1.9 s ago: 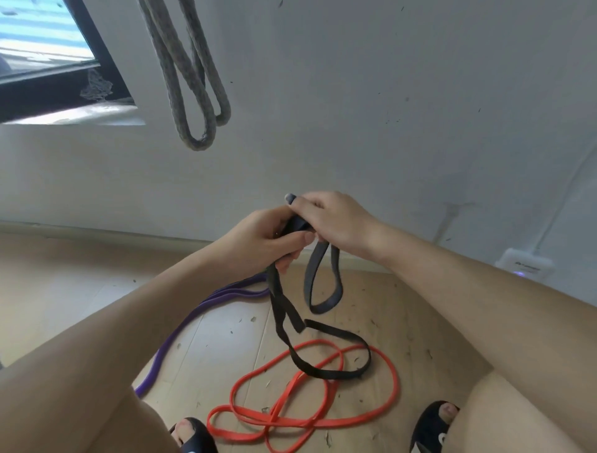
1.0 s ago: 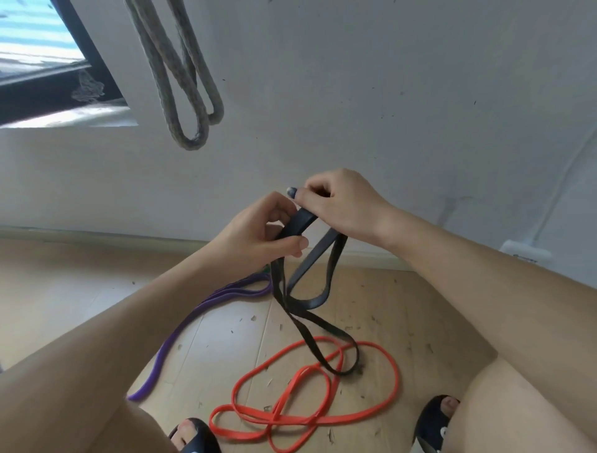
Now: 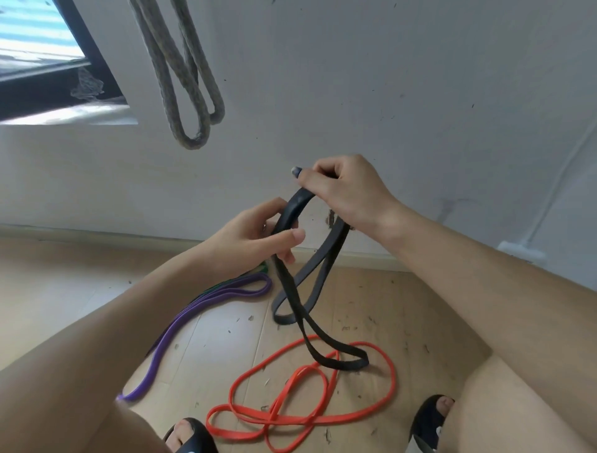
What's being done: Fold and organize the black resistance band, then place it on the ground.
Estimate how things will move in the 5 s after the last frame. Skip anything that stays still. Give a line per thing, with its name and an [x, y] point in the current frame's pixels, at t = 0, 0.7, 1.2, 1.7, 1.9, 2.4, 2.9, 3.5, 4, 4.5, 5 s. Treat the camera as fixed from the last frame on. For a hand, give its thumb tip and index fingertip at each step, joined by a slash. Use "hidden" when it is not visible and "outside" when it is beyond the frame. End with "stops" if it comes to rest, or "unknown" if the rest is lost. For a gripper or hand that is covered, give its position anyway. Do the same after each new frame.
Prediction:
black resistance band: [291, 210] [294, 208] [291, 222] [294, 232] [292, 221] [291, 228] [312, 245] [333, 264] [333, 252] [309, 269] [344, 257]
left hand: [305, 229]/[299, 227] [296, 222]/[290, 232] [292, 229]/[284, 253] [286, 218]/[294, 243] [277, 217]/[277, 257] [274, 223]/[271, 264] [277, 213]/[270, 250] [269, 219]/[255, 260] [264, 224]/[250, 266] [265, 210]/[260, 270] [270, 226]/[262, 265]
right hand: [295, 170]/[322, 198] [290, 180]/[318, 205] [276, 203]/[306, 220] [279, 205]/[309, 237] [285, 189]/[320, 216] [281, 207]/[315, 230] [282, 198]/[281, 235] [280, 203]/[317, 227] [281, 193]/[314, 214] [260, 202]/[287, 252] [288, 207]/[312, 235]

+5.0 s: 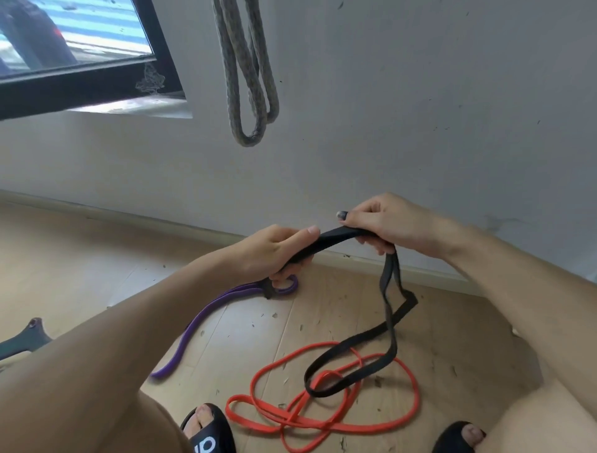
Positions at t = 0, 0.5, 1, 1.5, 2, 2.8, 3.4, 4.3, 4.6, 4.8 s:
black resistance band: [390, 266] [371, 303] [405, 268] [406, 272] [398, 277] [358, 247] [325, 241] [343, 225] [338, 213] [332, 208]
left hand: [319, 228]/[305, 266] [322, 256]/[319, 266] [274, 271]/[271, 265] [245, 236]/[239, 235] [273, 281]/[274, 255] [288, 199]/[285, 210] [318, 257]/[323, 258] [308, 254]/[302, 251] [309, 256]/[305, 253] [316, 259]/[312, 250]
right hand: [337, 210]/[357, 241] [309, 238]/[330, 258] [354, 199]/[367, 220] [352, 208]/[364, 230] [342, 215]/[358, 236] [345, 271]/[353, 267] [326, 261]/[313, 230] [342, 234]/[334, 222] [341, 216]/[336, 210] [336, 214]/[334, 200]

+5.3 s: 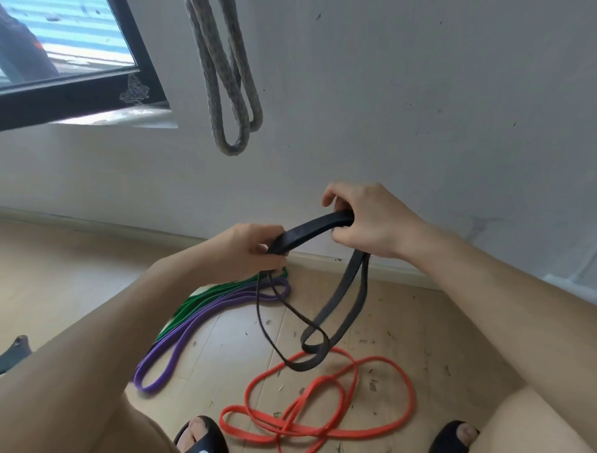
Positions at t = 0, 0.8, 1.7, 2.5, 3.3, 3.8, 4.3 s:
black resistance band: [322, 224] [337, 266] [301, 251] [306, 245] [320, 267] [322, 255] [319, 250]
left hand: [282, 261]/[279, 258] [317, 268]/[313, 255] [344, 274]/[336, 251] [345, 269]/[342, 244] [345, 285]/[332, 284] [337, 273]/[335, 273] [332, 268]/[335, 261]
right hand: [336, 229]/[322, 207] [290, 225]/[298, 210] [286, 220]/[295, 213] [291, 203]/[308, 198] [329, 170]/[347, 162] [363, 155]/[379, 152] [382, 157]/[383, 157]

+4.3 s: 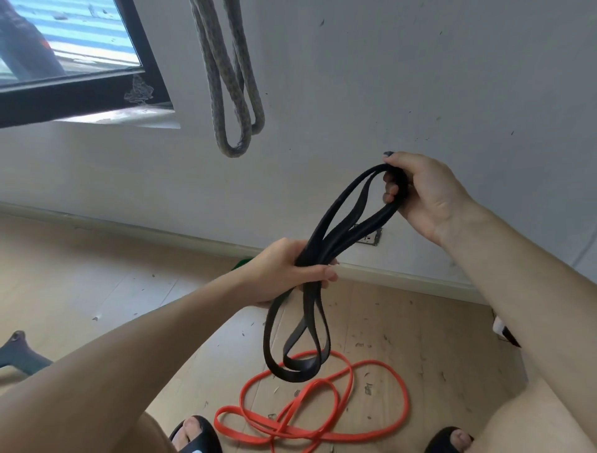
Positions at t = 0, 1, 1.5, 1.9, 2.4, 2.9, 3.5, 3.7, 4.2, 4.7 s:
black resistance band: [317, 252] [308, 253] [307, 273] [317, 247] [322, 241] [320, 236] [322, 234] stops
left hand: [329, 271]/[332, 264] [321, 265]/[315, 272] [321, 282]/[324, 289] [318, 282]/[310, 271] [312, 272]/[318, 260] [304, 260]/[304, 253] [323, 276]/[322, 254] [329, 278]/[327, 254] [326, 274]/[320, 260] [332, 280]/[329, 262]
right hand: [381, 163]/[382, 163] [379, 241]/[373, 230] [294, 231]/[311, 268] [313, 200]/[320, 213] [314, 207]/[330, 221] [319, 204]/[335, 217] [317, 199]/[330, 213] stops

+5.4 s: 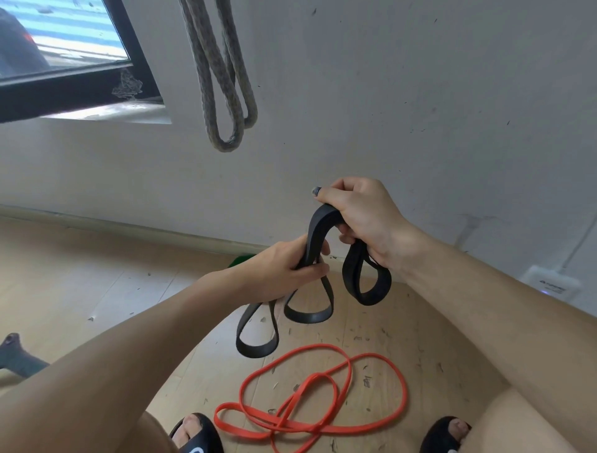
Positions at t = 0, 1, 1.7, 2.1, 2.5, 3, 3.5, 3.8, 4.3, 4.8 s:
black resistance band: [320, 224] [320, 225] [343, 217] [349, 227] [338, 235] [244, 278] [224, 321] [229, 323] [226, 326] [232, 322]
left hand: [326, 265]/[328, 254] [334, 273]/[330, 279] [308, 265]/[298, 263] [307, 272]/[295, 278] [284, 287]/[276, 284] [185, 297]/[177, 300] [189, 351]/[180, 356] [201, 354]/[194, 361] [198, 363]/[190, 345] [188, 358]/[180, 352]
right hand: [316, 189]/[328, 203] [314, 192]/[330, 202] [377, 172]/[387, 180] [388, 176]/[396, 182] [375, 184]/[389, 202] [299, 285]/[299, 281] [263, 315]/[267, 313] [261, 310]/[265, 310] [271, 318]/[270, 308] [281, 320]/[283, 308]

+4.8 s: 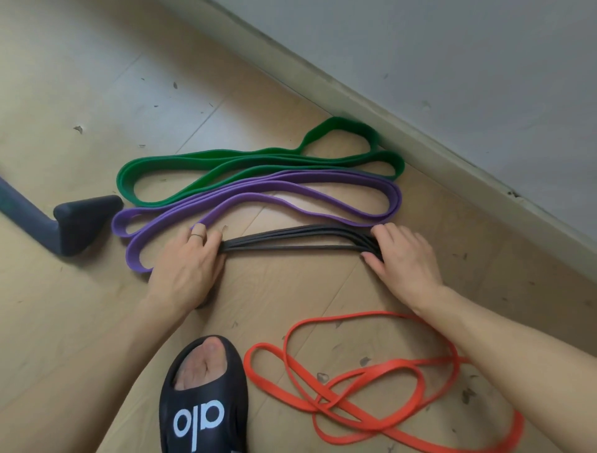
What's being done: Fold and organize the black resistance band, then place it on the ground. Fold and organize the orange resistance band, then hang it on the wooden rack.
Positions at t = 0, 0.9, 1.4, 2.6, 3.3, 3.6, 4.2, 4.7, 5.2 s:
black resistance band: [298, 236] [298, 228] [296, 235] [309, 296] stops
orange resistance band: [378, 373] [378, 373] [378, 373] outside hidden hidden hidden hidden hidden
left hand: [218, 255]/[208, 243] [218, 257]/[205, 254] [230, 279]/[214, 254] [363, 356]/[367, 314] unknown
right hand: [370, 256]/[381, 242] [367, 243]/[379, 237] [364, 250]/[376, 236] [414, 335]/[424, 339] unknown

